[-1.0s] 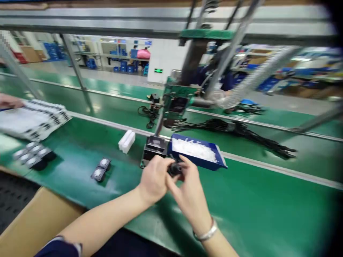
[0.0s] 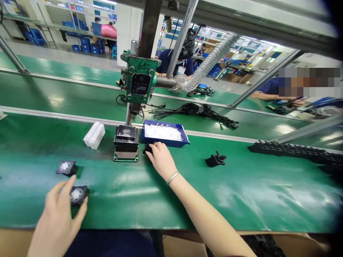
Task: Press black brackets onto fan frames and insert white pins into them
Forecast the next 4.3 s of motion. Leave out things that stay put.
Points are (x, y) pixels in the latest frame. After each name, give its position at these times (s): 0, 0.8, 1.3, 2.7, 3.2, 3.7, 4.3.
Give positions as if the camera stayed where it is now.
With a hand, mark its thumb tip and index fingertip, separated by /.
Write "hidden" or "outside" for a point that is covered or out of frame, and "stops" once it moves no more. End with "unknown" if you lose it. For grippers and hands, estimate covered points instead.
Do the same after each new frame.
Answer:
press lever with red knob: (181, 36) (181, 36) (181, 36) (181, 36) (212, 37) (259, 39) (188, 15)
black fan frame with white impeller: (87, 184) (125, 183) (127, 186) (119, 162) (126, 126) (126, 127) (188, 164)
black plastic bracket: (148, 150) (147, 176) (140, 175) (122, 159) (130, 123) (128, 123) (189, 161)
right hand: (148, 152)/(149, 147) (143, 179)/(148, 173) (138, 178)/(138, 174) (143, 142)/(145, 130) unknown

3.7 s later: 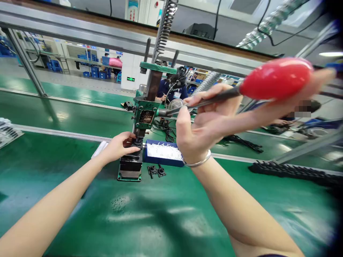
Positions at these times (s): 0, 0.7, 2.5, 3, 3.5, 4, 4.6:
press lever with red knob: (225, 96) (180, 77) (180, 77) (180, 77) hidden hidden hidden
black fan frame with white impeller: (133, 147) (190, 184) hidden hidden hidden hidden hidden
black fan frame with white impeller: (75, 186) (75, 186) (75, 186) (75, 186) (84, 189) (134, 204) (129, 205)
black plastic bracket: (135, 143) (191, 181) hidden hidden hidden hidden hidden
black plastic bracket: (161, 171) (161, 171) (161, 171) (162, 172) (165, 183) (151, 195) (135, 204)
left hand: (139, 148)/(135, 139) (172, 199)/(174, 185) unknown
right hand: (191, 103)/(284, 72) (188, 184)/(193, 181) (234, 163)/(243, 166) (165, 176)/(163, 169) (162, 184)/(163, 182) (148, 195)/(152, 192) (133, 207)/(136, 200)

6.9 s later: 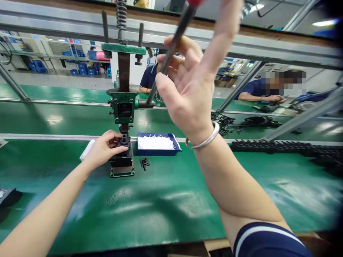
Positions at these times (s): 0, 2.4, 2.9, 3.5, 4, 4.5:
batch of black fan frames: (6, 197) (6, 197) (6, 197) outside (20, 205) (102, 205)

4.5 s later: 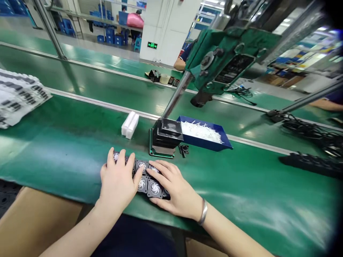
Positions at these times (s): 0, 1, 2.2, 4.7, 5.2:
batch of black fan frames: (138, 177) (147, 178) (147, 175) (142, 173) (142, 173)
bunch of white pins: hidden hidden hidden (211, 123) (222, 118)
left hand: (139, 165)/(133, 155) (132, 195)/(127, 150) (157, 193)/(157, 162) unknown
right hand: (152, 197)/(147, 170) (162, 194)/(160, 168) (163, 193)/(165, 161) (208, 121)/(209, 127) (214, 117)/(217, 118)

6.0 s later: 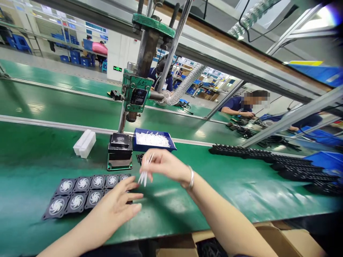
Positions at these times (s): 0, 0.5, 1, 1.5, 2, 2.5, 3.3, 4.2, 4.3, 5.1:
bunch of white pins: (145, 170) (144, 204) (150, 210) (147, 214) (148, 210) (148, 208) (147, 207) (143, 211) (140, 212) (106, 239)
left hand: (137, 203)/(137, 180) (156, 219)/(153, 207) (164, 218)/(158, 213) (158, 205)/(155, 215) (156, 209)/(154, 220) (154, 205)/(155, 218) (155, 206)/(155, 217) (152, 209)/(154, 222) (151, 213)/(152, 225) (115, 235)/(121, 250)
right hand: (144, 169)/(144, 169) (139, 212)/(139, 202) (150, 203)/(143, 188) (145, 204)/(138, 192) (154, 131)/(157, 135) (148, 132)/(149, 133) (158, 137)/(156, 137) (149, 185)/(145, 184) (146, 202)/(138, 197) (122, 226)/(125, 233)

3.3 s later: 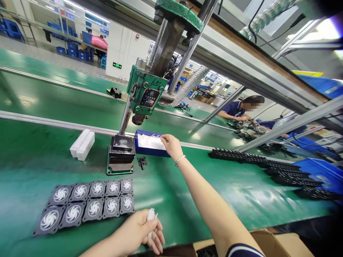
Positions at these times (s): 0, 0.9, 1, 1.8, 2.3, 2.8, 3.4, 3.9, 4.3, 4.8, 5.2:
bunch of white pins: (151, 217) (148, 224) (146, 226) outside (101, 242) (106, 241) (108, 237) (108, 237) (110, 240) stops
single white pin: hidden hidden hidden outside (129, 182) hidden hidden hidden hidden hidden hidden
left hand: (161, 218)/(159, 228) (160, 224)/(160, 236) (158, 228)/(158, 240) outside (112, 242)/(115, 255) (114, 238)/(119, 252) (116, 236)/(120, 241) (117, 237)/(122, 247) (117, 238)/(123, 252) (118, 237)/(125, 249) (115, 239)/outside
right hand: (160, 139)/(158, 139) (155, 194)/(149, 193) (153, 215)/(143, 208) (128, 245)/(130, 254) (132, 180)/(130, 179) (133, 205)/(133, 200) (136, 199)/(132, 197) (132, 197)/(129, 197) (131, 196)/(130, 196) (132, 202)/(139, 194) (110, 239)/(113, 243)

